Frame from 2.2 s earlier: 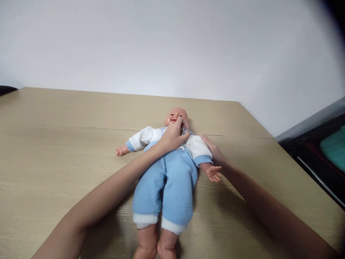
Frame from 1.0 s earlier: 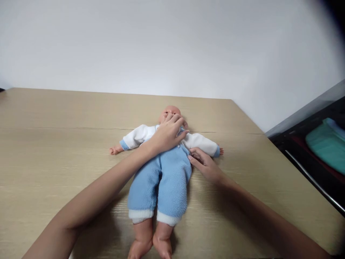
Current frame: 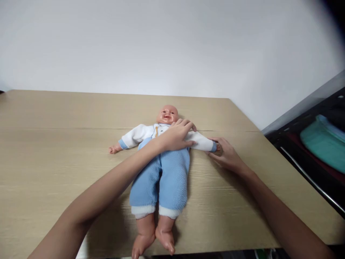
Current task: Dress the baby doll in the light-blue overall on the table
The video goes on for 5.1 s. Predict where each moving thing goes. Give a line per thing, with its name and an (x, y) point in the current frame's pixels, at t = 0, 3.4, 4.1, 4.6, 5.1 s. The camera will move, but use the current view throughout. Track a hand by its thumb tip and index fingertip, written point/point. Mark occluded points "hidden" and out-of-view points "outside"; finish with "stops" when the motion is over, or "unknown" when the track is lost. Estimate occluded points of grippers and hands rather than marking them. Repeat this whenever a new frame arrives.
baby doll in white clothes: (163, 156) hidden hidden (153, 142) (162, 146)
light-blue overall: (162, 168) (120, 150) (136, 154) (150, 157) (160, 162)
right hand: (208, 151)/(209, 140) (156, 141)/(154, 140) (188, 162)/(195, 168) (189, 165)/(187, 161) (187, 162)/(187, 162)

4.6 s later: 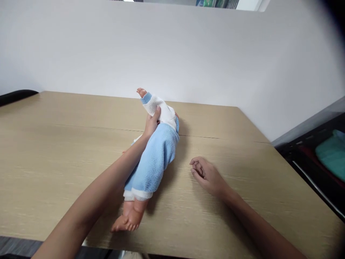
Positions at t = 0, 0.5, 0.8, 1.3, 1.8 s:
baby doll in white clothes: (161, 144) (169, 148) (173, 152) (174, 156) (174, 155)
light-blue overall: (157, 158) (166, 164) (173, 167) (174, 169) (173, 166)
left hand: (161, 105)/(163, 107) (178, 113)/(177, 109) (194, 124)/(193, 117) (186, 132)/(188, 128) (158, 136)/(158, 139)
right hand: (194, 170)/(192, 166) (192, 166)/(193, 166) (204, 153)/(199, 153) (223, 146)/(213, 144) unknown

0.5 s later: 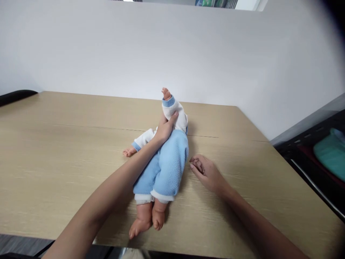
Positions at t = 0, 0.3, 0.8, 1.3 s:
baby doll in white clothes: (169, 147) (173, 151) (174, 155) (174, 154)
light-blue overall: (166, 163) (173, 166) (173, 167) (173, 164)
left hand: (178, 112)/(176, 108) (193, 123)/(193, 116) (186, 131)/(188, 127) (158, 135)/(158, 139)
right hand: (192, 165)/(192, 165) (203, 152)/(199, 152) (222, 144)/(212, 143) unknown

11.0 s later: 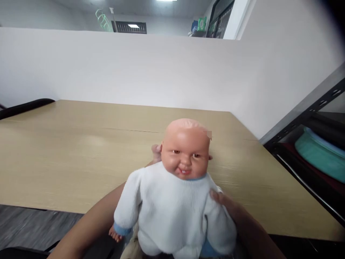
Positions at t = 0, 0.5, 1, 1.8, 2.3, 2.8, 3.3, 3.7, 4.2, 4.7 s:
baby doll in white clothes: (172, 219) (170, 171) (169, 156) (169, 143) stops
right hand: (200, 178)/(193, 185) (188, 147)/(183, 151) (188, 148)/(186, 148) (190, 152)/(196, 147) (191, 155)/(196, 149) (191, 155)/(196, 149) (191, 155)/(195, 148) (191, 155)/(196, 148) (191, 155)/(196, 149) (189, 152)/(194, 146)

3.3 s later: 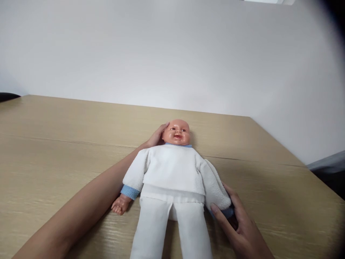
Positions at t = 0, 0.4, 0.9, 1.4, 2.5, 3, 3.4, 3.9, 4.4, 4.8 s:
baby doll in white clothes: (173, 187) (173, 187) (173, 187) (172, 187) (178, 233) stops
left hand: (170, 122)/(181, 129) (170, 123)/(181, 129) (170, 123)/(180, 130) (167, 124)/(177, 130) outside outside unknown

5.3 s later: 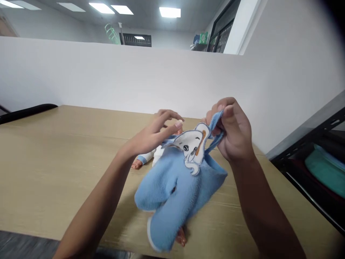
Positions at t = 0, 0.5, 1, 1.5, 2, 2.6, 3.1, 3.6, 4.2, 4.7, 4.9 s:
light-blue overall: (179, 181) (181, 167) (182, 162) (174, 160) (171, 159) (181, 156) (184, 156) (188, 156) (172, 219) (171, 195) (173, 192)
left hand: (182, 122)/(185, 127) (188, 133)/(187, 129) (181, 142)/(180, 134) (186, 137)/(185, 131) (181, 125)/(181, 124) (172, 128)/(175, 126) unknown
right hand: (226, 105)/(217, 117) (220, 105)/(212, 112) (196, 147)/(193, 140) (181, 158)/(173, 145) (183, 167)/(171, 147) (195, 164)/(176, 157) unknown

